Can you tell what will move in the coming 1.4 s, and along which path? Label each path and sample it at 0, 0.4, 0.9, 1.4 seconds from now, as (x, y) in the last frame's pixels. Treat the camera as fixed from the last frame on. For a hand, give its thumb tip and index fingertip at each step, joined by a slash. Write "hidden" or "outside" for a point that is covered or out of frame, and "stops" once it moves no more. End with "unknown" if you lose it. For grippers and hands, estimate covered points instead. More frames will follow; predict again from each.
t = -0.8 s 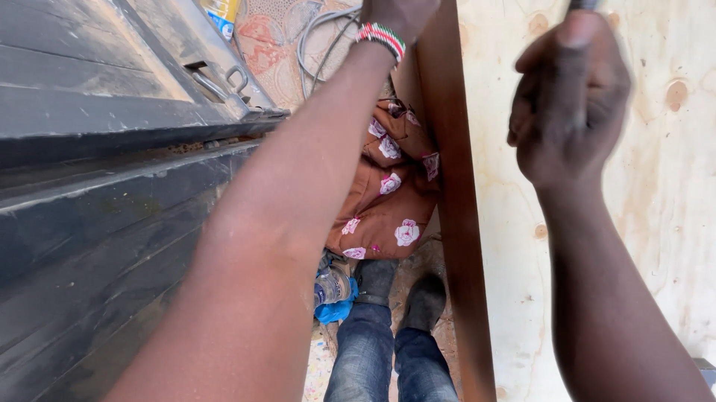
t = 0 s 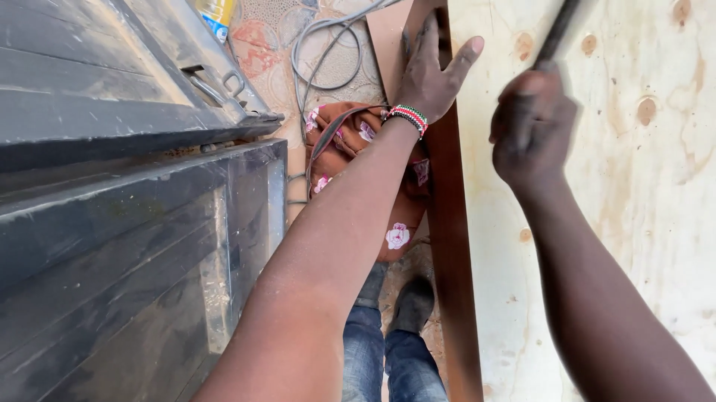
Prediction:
black metal hammer: (559, 28) (496, 14) (532, 149) (562, 234)
left hand: (476, 40)/(431, 10) (476, 42)/(431, 7) (419, 93)/(417, 71) (412, 219)/(389, 166)
right hand: (522, 74)/(501, 99) (498, 53)/(503, 108) (527, 189)/(530, 216) (534, 274)/(532, 283)

